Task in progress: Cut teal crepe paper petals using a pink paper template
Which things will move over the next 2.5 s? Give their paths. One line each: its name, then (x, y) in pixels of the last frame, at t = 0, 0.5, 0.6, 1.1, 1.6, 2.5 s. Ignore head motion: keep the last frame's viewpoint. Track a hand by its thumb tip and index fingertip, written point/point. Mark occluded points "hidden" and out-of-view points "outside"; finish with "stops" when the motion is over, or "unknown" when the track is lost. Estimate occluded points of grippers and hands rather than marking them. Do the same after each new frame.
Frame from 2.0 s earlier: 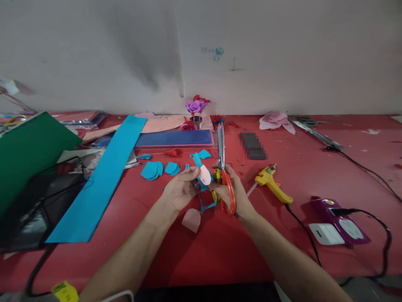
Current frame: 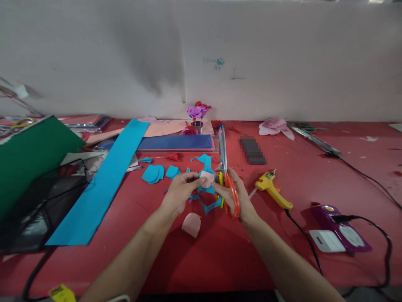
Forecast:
red and yellow scissors: (225, 174) (229, 174) (229, 171) (214, 188) (213, 189) hidden
small pink petal template: (207, 179) (206, 178) (197, 172) (179, 164) (180, 167) (185, 167)
small teal crepe paper piece: (208, 169) (207, 168) (197, 162) (183, 155) (186, 159) (189, 170)
left hand: (210, 179)/(205, 183) (210, 177)/(207, 179) (201, 171)/(199, 174) (180, 162)/(178, 165) (183, 165)/(176, 171) (188, 166)/(186, 168)
right hand: (211, 182)/(217, 172) (212, 179)/(219, 170) (214, 177)/(220, 169) (213, 194)/(207, 191) (211, 194)/(212, 199) unknown

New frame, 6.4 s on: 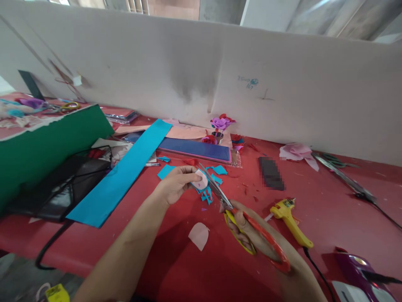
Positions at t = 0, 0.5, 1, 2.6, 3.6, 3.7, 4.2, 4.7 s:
red and yellow scissors: hidden (234, 210) (247, 193) (230, 203) (233, 206) (233, 206) (239, 203) (236, 203)
small pink petal template: (200, 180) (198, 181) (224, 191) (202, 171) (201, 177) (201, 178) (202, 175) (215, 186)
small teal crepe paper piece: (202, 188) (201, 188) (228, 196) (204, 165) hidden hidden hidden hidden
left hand: (203, 179)/(200, 178) (201, 179)/(198, 179) (227, 190)/(219, 190) (204, 169)/(201, 170) (205, 176)/(200, 174) (205, 176)/(200, 175) (205, 174)/(202, 175) (221, 187)/(216, 188)

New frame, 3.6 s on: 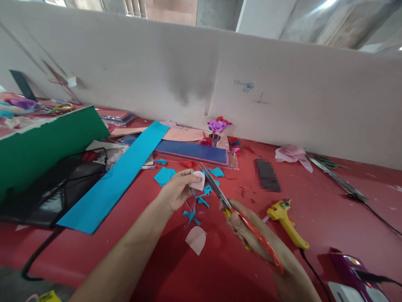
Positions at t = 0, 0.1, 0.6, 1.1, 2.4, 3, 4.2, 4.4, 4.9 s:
small pink petal template: (198, 180) (198, 181) (199, 178) (212, 189) (228, 194) (226, 194) (230, 191) (229, 191) (239, 190)
small teal crepe paper piece: hidden hidden hidden hidden (219, 192) (218, 190) (175, 176) hidden hidden
teal paper scraps: (197, 206) (197, 206) (197, 206) (197, 206) (197, 206) (197, 206) (197, 206) (197, 206) (210, 194)
white cable with yellow band: hidden hidden hidden hidden (128, 298) (126, 298) outside outside outside
left hand: (202, 179)/(197, 177) (202, 179)/(197, 178) (202, 177)/(199, 178) (218, 190)/(213, 191) (223, 193)/(224, 190) (221, 195)/(224, 191) (173, 175)/(184, 172) (183, 179)/(191, 176) (206, 202)/(207, 180)
right hand: (229, 212)/(223, 215) (228, 212)/(223, 217) (226, 204)/(229, 204) (244, 206)/(238, 211) (231, 192)/(227, 191) (230, 192)/(227, 191) (233, 195)/(237, 189) (233, 195)/(236, 185) (241, 190)/(242, 186)

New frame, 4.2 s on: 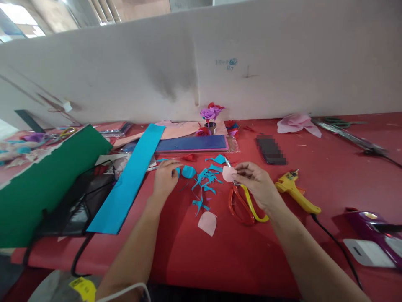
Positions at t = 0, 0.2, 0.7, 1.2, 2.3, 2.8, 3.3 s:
small pink petal template: (229, 174) (229, 174) (238, 171) (241, 168) (227, 177) (230, 175) (248, 169)
teal paper scraps: (203, 185) (203, 185) (212, 181) (209, 193) hidden hidden hidden
white cable with yellow band: (129, 288) (128, 289) (128, 288) (130, 272) hidden outside outside
left hand: (174, 171)/(185, 166) (184, 172)/(192, 168) (212, 189)/(209, 168) (216, 189)/(218, 177) unknown
right hand: (232, 176)/(236, 170) (232, 177)/(235, 167) (241, 171)/(242, 166) (244, 168)/(246, 164) (228, 178)/(231, 172) (231, 175)/(233, 170) (248, 166)/(247, 159)

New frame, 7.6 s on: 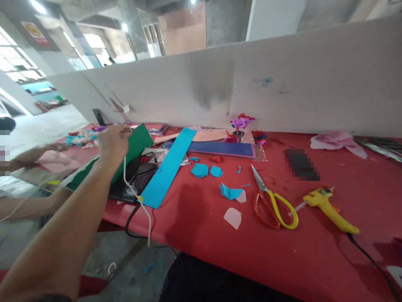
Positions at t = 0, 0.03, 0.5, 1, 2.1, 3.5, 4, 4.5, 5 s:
small pink petal template: (241, 197) (241, 197) (241, 197) (241, 197) (241, 197) (241, 194) (245, 184) stops
folded teal crepe paper: (231, 193) (231, 193) (231, 193) (231, 193) (244, 175) (226, 174) (239, 180) (242, 180) (244, 180)
white cable with yellow band: (133, 190) (132, 189) (155, 155) (153, 148) (128, 173) stops
left hand: (131, 127)/(132, 127) (131, 127)/(132, 127) (154, 143)/(158, 138) (154, 141)/(153, 141) (242, 172)/(238, 172) (228, 171)/(225, 170) (244, 179)/(242, 181) (247, 180)/(242, 188) (252, 189)/(247, 181)

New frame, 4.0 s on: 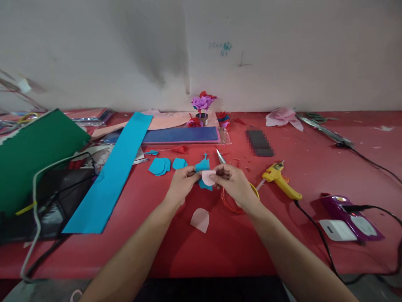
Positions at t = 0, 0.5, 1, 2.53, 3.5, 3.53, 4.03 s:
red and yellow scissors: (231, 185) (231, 185) (231, 185) (231, 185) (237, 173) (234, 175) (220, 191)
small pink petal template: (209, 177) (208, 180) (210, 180) (208, 173) (178, 157) (176, 157) (173, 159)
folded teal crepe paper: (203, 172) (206, 172) (208, 171) (209, 163) (185, 150) (183, 149) (180, 152)
left hand: (207, 171)/(206, 173) (210, 173)/(206, 181) (215, 182)/(211, 173) (209, 171)/(207, 171) (179, 155)/(177, 157) (177, 154)/(176, 156) (177, 156)/(172, 160)
right hand: (211, 175)/(213, 174) (208, 180)/(212, 178) (208, 177)/(212, 176) (212, 171)/(211, 174) (233, 196)/(231, 174) (233, 197)/(230, 175) (227, 210)/(215, 187)

